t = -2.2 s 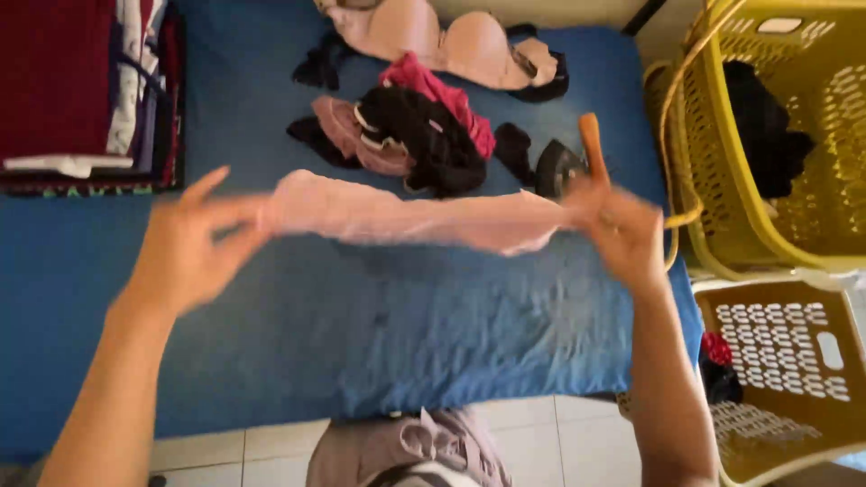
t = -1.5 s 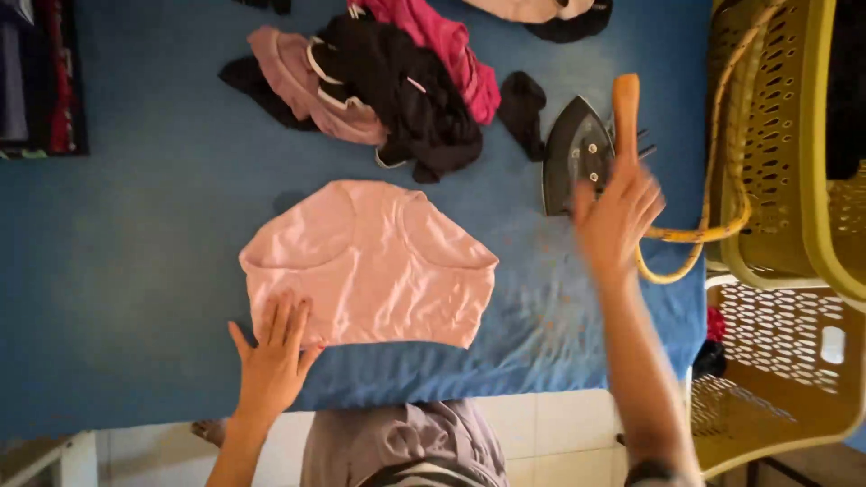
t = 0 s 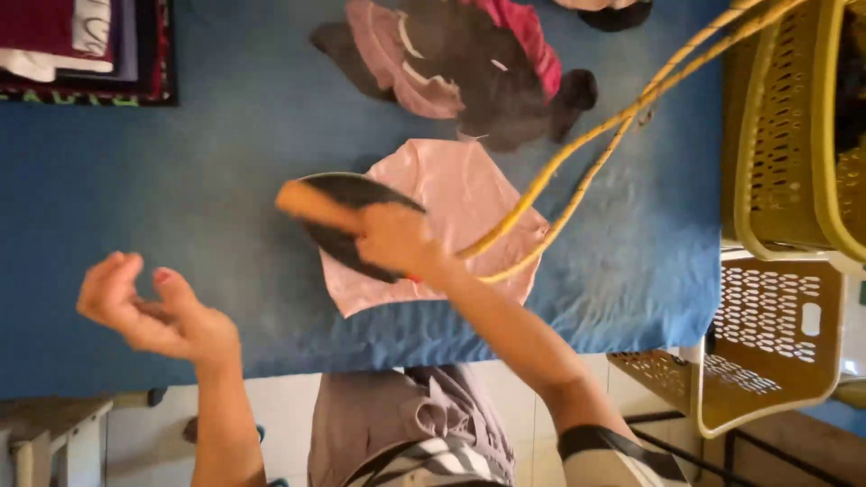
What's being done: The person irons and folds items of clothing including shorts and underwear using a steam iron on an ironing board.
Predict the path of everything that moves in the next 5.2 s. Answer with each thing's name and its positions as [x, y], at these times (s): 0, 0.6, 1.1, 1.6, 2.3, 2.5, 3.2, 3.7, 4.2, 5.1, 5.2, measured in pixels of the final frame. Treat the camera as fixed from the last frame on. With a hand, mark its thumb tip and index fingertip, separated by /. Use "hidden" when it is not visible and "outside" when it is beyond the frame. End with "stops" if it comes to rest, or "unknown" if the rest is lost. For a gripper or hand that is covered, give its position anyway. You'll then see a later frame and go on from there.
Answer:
light pink underwear: [444, 223] [434, 236] [439, 237] [414, 232] [446, 240] [448, 242] [447, 244] [447, 244] [447, 244] outside outside
steam iron with wooden handle: [355, 225] [625, 217] [625, 217] [625, 217] [625, 217] [625, 217] [620, 218] [431, 211] [523, 253] [596, 196] [596, 196]
left hand: [160, 278]/[145, 267] [356, 322]/[350, 308] [367, 208]/[353, 169] [398, 261]/[400, 260] [413, 273]/[393, 263] [408, 217]/[394, 219] [426, 281]/[403, 271] [416, 305]/[404, 302] [335, 189]/[335, 185] outside outside
right hand: [375, 243]/[381, 243] [536, 292]/[530, 289] [522, 232]/[532, 200] [413, 221]/[423, 200] [505, 271]/[510, 258] [489, 219]/[494, 213] [632, 216]/[666, 211] [445, 203]/[461, 211] [541, 266]/[547, 271] outside outside

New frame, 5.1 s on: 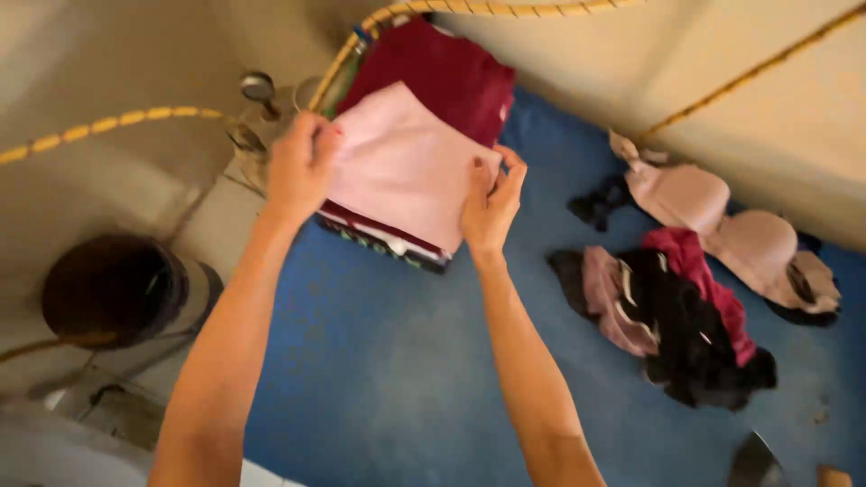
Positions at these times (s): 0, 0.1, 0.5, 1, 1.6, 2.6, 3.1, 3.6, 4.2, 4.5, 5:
light pink underwear: [403, 168] [403, 163] [420, 187] stops
plain black underwear: [693, 341] [693, 341] [693, 341] [624, 474] [650, 464] [551, 436] outside [601, 425] outside outside outside
left hand: [341, 134]/[330, 137] [344, 133]/[334, 127] [416, 168]/[415, 118] [632, 397]/[614, 369] outside/[685, 431] [507, 431]/[503, 422] outside/[499, 480] [551, 442]/[563, 415] outside outside outside
right hand: [484, 165]/[503, 153] [473, 160]/[505, 144] [487, 231]/[505, 203] outside [660, 461]/[669, 449] [597, 461]/[605, 461] outside outside outside outside outside

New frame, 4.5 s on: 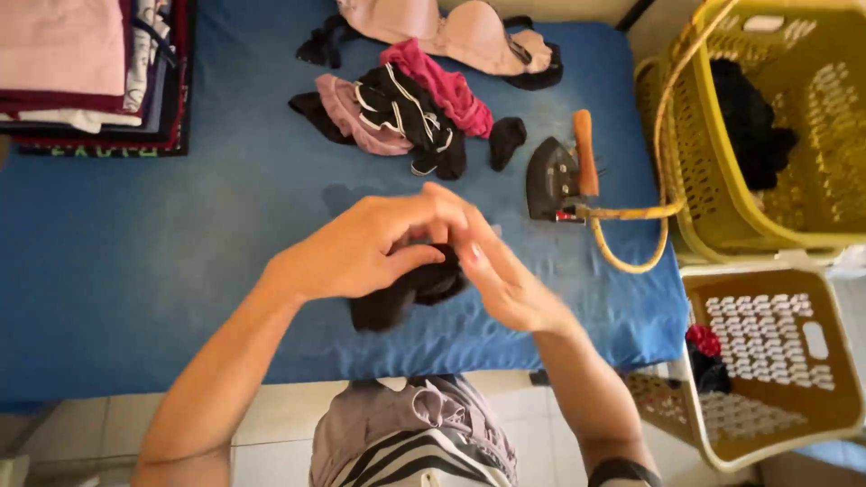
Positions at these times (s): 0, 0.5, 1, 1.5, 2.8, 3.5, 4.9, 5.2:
steam iron with wooden handle: [562, 176] [562, 176] [562, 176] [562, 176] [564, 179] [419, 186] [576, 238] [576, 238]
plain black underwear: [406, 288] [473, 352] [399, 310] [415, 211] [420, 291] [420, 291] [416, 273] [427, 254]
left hand: [441, 254]/[465, 225] [341, 373]/[338, 302] [244, 224]/[252, 240] [359, 249]/[350, 245] [353, 309]/[333, 294] [323, 262]/[300, 267] [387, 208]/[373, 195] [431, 170]/[418, 185]
right hand: [490, 217]/[470, 186] [734, 366]/[716, 368] [692, 251]/[697, 245] [567, 229]/[558, 233] [573, 167]/[592, 163] [428, 200]/[436, 200] [469, 265]/[470, 261] [488, 242]/[490, 254]

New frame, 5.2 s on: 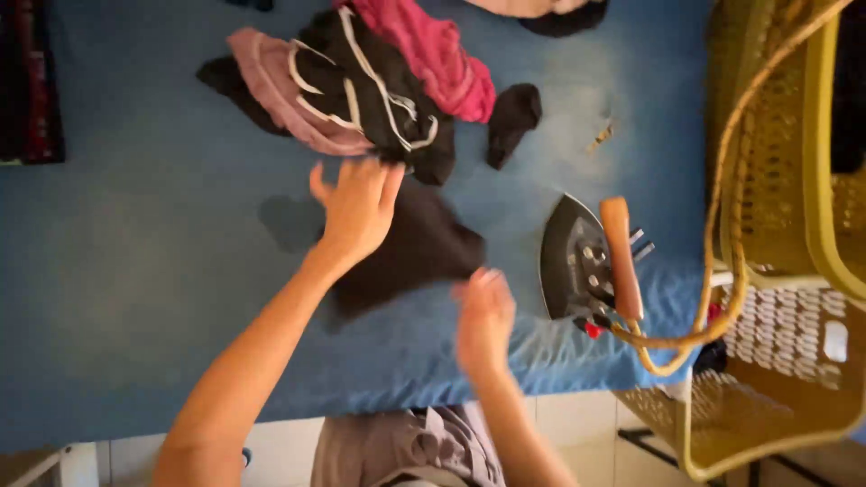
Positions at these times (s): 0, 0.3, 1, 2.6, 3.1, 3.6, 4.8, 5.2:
plain black underwear: [409, 246] [484, 214] [445, 263] [298, 301] outside outside hidden hidden
black underwear with white trim: [368, 92] [368, 92] [368, 92] [368, 92] [368, 92] [379, 90] [506, 291] [379, 294]
left hand: [404, 177]/[389, 192] [432, 192]/[421, 202] [430, 213]/[417, 205] [222, 344]/[225, 323] outside unknown
right hand: [476, 276]/[476, 294] [507, 289]/[534, 283] [505, 244]/[508, 246] unknown

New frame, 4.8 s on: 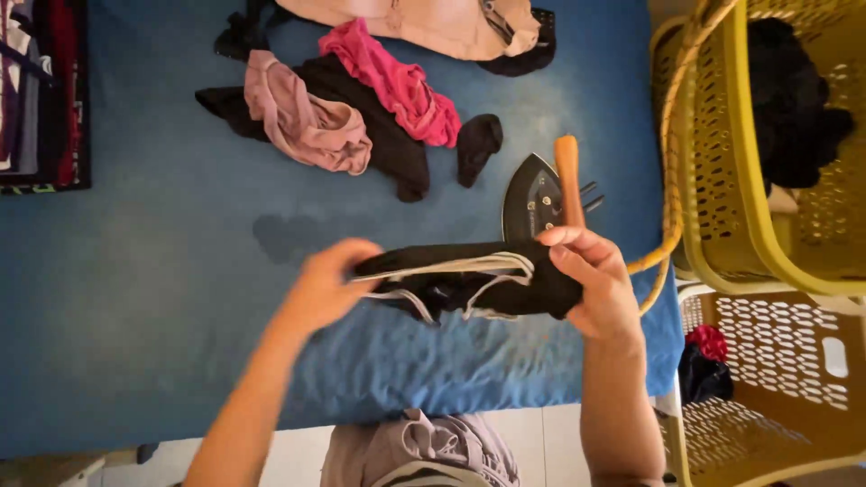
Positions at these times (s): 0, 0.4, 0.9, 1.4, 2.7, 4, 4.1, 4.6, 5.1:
steam iron with wooden handle: [544, 203] [544, 203] [544, 203] [544, 203] [544, 203] [542, 198] [552, 202] [358, 254] [417, 323]
black underwear with white trim: [460, 280] [352, 294] [369, 319] [369, 325] [511, 339] [349, 278] [332, 299] stops
left hand: [376, 289]/[383, 257] [315, 295]/[290, 262] [246, 339]/[247, 335] [259, 336]/[256, 302] [244, 403]/[246, 361] [215, 391]/[237, 373] [226, 385]/[239, 364] [265, 368]/[243, 336] [211, 402]/[216, 388]
right hand: [550, 260]/[541, 250] [462, 270]/[456, 255] [496, 271]/[501, 271] [472, 341]/[455, 278] outside [555, 209]/[593, 182] [560, 188]/[587, 189] [361, 262]/[376, 257] [423, 339]/[424, 332]

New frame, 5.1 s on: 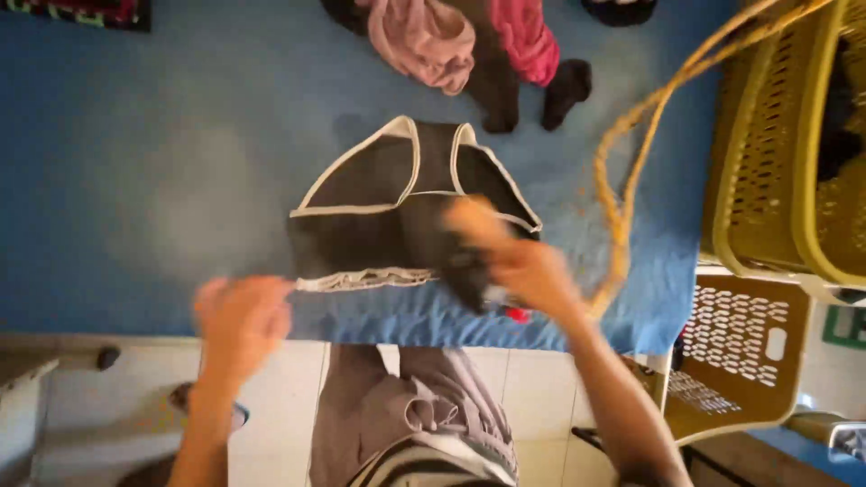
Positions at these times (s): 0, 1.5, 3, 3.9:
steam iron with wooden handle: [480, 257] [659, 220] [439, 244] [621, 198]
black underwear with white trim: [406, 216] [598, 136] [498, 223] [372, 199]
left hand: [268, 302]/[278, 288] [566, 110]/[553, 91] [276, 238]/[237, 208] [299, 177]/[298, 179]
right hand: [495, 271]/[491, 266] [589, 204]/[608, 203] [453, 241]/[458, 248] [430, 163]/[442, 132]

